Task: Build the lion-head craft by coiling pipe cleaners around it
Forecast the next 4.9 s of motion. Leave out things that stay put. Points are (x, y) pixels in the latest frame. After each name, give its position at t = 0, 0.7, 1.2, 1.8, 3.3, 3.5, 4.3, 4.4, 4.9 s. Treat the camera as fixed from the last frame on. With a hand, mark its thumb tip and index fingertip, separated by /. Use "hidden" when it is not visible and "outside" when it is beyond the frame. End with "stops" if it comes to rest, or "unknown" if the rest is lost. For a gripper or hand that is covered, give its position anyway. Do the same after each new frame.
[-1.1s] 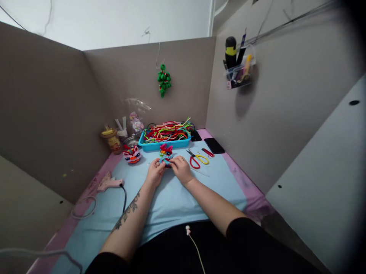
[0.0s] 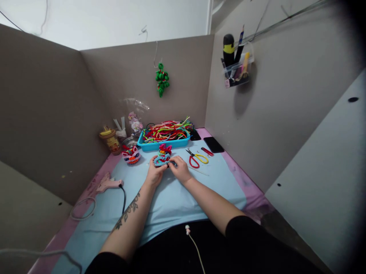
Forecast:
left hand: (167, 166)/(157, 157) (161, 160)/(157, 156) (162, 163)/(156, 155) (161, 161)/(160, 161) (156, 159)/(149, 159) (157, 160)/(150, 159) (159, 162)/(151, 152) (160, 162)/(149, 151) (159, 160)/(150, 154)

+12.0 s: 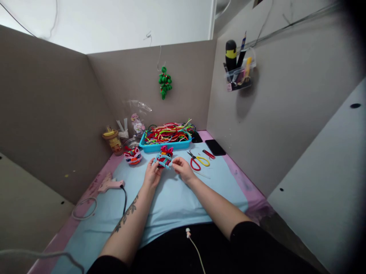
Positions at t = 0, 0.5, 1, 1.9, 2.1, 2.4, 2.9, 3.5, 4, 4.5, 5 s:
light blue and red coiled pipe-cleaner craft piece: (164, 162) (164, 162) (163, 161) (163, 161) (165, 162) (168, 166) (170, 173) (170, 174) (171, 175) (167, 174) (167, 174)
left hand: (159, 161)/(155, 159) (161, 161)/(157, 156) (168, 164)/(158, 155) (167, 163)/(157, 157) (168, 164)/(158, 155) (167, 167)/(164, 162) (168, 169)/(169, 169) (168, 169)/(168, 171) (168, 169)/(169, 171) (157, 168)/(153, 161) (158, 176)/(154, 170)
right hand: (172, 165)/(174, 163) (171, 167)/(170, 167) (172, 167)/(167, 165) (172, 166)/(170, 166) (173, 165)/(171, 165) (174, 165)/(172, 165) (173, 168)/(171, 168) (171, 169)/(172, 169) (173, 170)/(175, 171) (174, 170)/(176, 172) (177, 177)/(177, 179)

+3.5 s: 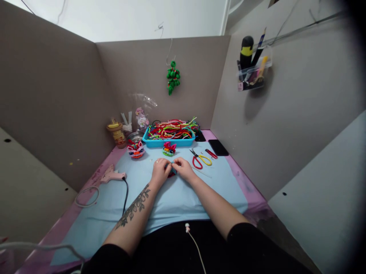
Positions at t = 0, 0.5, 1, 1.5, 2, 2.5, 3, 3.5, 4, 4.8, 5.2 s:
light blue and red coiled pipe-cleaner craft piece: (172, 170) (173, 171) (169, 170) (168, 169) (170, 164) (171, 163) (171, 161) (170, 159) (173, 160) stops
left hand: (170, 164)/(170, 166) (170, 165)/(171, 167) (159, 163)/(156, 155) (160, 170)/(156, 165) (161, 159)/(165, 163) (171, 164)/(168, 159) (171, 162)/(166, 155) (169, 160)/(163, 156) (167, 160)/(166, 155) (170, 160)/(166, 154) (172, 162)/(166, 154)
right hand: (173, 165)/(174, 165) (176, 166)/(177, 168) (177, 166)/(178, 168) (178, 173)/(178, 175) (181, 170)/(180, 171) (184, 166)/(185, 167) (187, 163)/(188, 164) (184, 162)/(184, 164) (182, 160)/(181, 162) stops

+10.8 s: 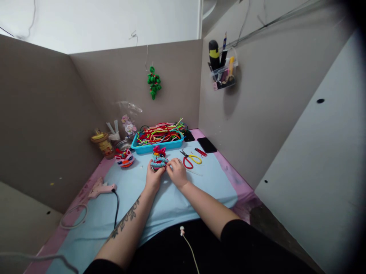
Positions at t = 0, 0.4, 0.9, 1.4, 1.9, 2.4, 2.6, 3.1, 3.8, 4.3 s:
left hand: (165, 167)/(155, 158) (165, 167)/(158, 159) (165, 167)/(158, 159) (169, 169)/(150, 158) (163, 167)/(150, 161) (163, 168)/(150, 160) (164, 168)/(152, 160) (159, 164)/(148, 160) stops
right hand: (168, 166)/(166, 167) (169, 166)/(168, 167) (169, 166)/(168, 167) (169, 164)/(170, 160) (175, 161)/(174, 158) (168, 167)/(166, 166) (168, 165)/(167, 165) (166, 169)/(162, 167) stops

